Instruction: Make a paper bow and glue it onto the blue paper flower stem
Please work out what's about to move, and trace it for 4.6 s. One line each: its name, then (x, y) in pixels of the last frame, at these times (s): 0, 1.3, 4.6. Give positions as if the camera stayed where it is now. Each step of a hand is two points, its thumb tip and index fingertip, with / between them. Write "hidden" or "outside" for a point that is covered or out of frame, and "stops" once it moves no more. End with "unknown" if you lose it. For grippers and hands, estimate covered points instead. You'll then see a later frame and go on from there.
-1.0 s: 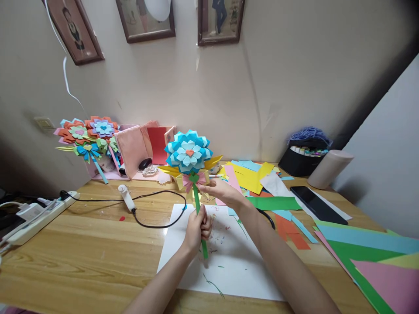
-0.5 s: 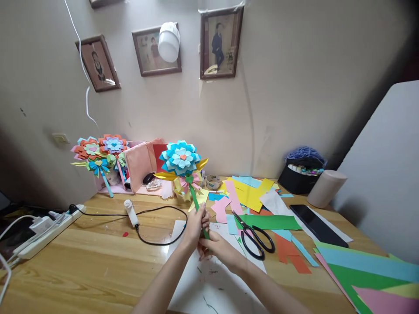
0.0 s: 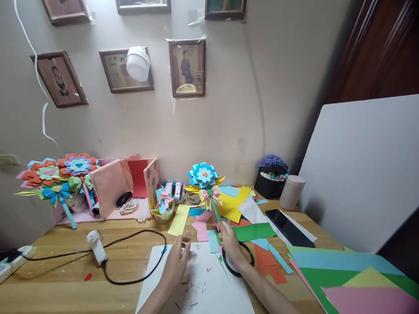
blue paper flower with green stem and bow: (207, 186) (218, 183) (204, 163)
black scissors: (240, 251) (240, 251) (236, 239)
left hand: (189, 241)/(191, 242) (167, 251)/(170, 250) unknown
right hand: (218, 223)/(219, 232) (229, 222)/(229, 223) (237, 249)/(236, 245)

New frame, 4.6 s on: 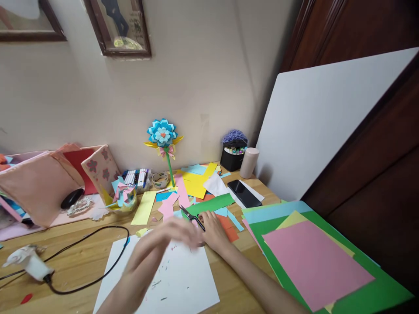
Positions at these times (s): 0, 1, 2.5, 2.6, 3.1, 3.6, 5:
black scissors: (194, 219) (211, 207) (192, 212) (199, 209) (204, 203) (200, 207) hidden
small pink paper rectangle: (168, 212) (169, 209) (141, 238) (143, 240) (139, 238) (142, 241) (155, 242)
right hand: (198, 226)/(199, 222) (213, 209)/(214, 203) (181, 215)/(186, 219) (190, 209)/(195, 213) (204, 208)/(207, 207) (199, 205)/(202, 202) (147, 189)/(144, 187)

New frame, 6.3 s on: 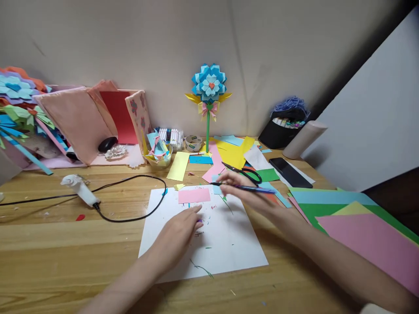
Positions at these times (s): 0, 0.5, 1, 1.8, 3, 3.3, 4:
black and blue pen: (241, 188) (220, 183) stops
left hand: (198, 225)/(202, 222) (209, 212)/(205, 210) (209, 212)/(206, 208) stops
right hand: (226, 185)/(223, 182) (205, 191)/(204, 189) stops

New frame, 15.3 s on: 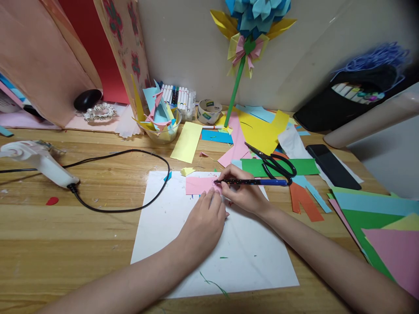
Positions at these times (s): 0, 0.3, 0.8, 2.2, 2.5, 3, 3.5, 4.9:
black and blue pen: (251, 181) (255, 175) (253, 177) (256, 168) (257, 161) (264, 166) (254, 171) (255, 179)
small purple pen cap: hidden hidden hidden hidden (206, 195) (203, 192) (200, 189) hidden
left hand: (226, 212)/(221, 203) (226, 211)/(220, 204) (227, 212)/(221, 207) (217, 212)/(220, 208) (210, 195)/(209, 198) (200, 187)/(202, 194) (207, 193)/(205, 194) (192, 187)/(193, 193)
right hand: (222, 185)/(221, 182) (226, 179)/(228, 182) (225, 181)/(226, 184) (231, 168)/(233, 171) (235, 158)/(234, 166) (250, 164)/(250, 177) (241, 171)/(238, 170) (241, 170)/(236, 169)

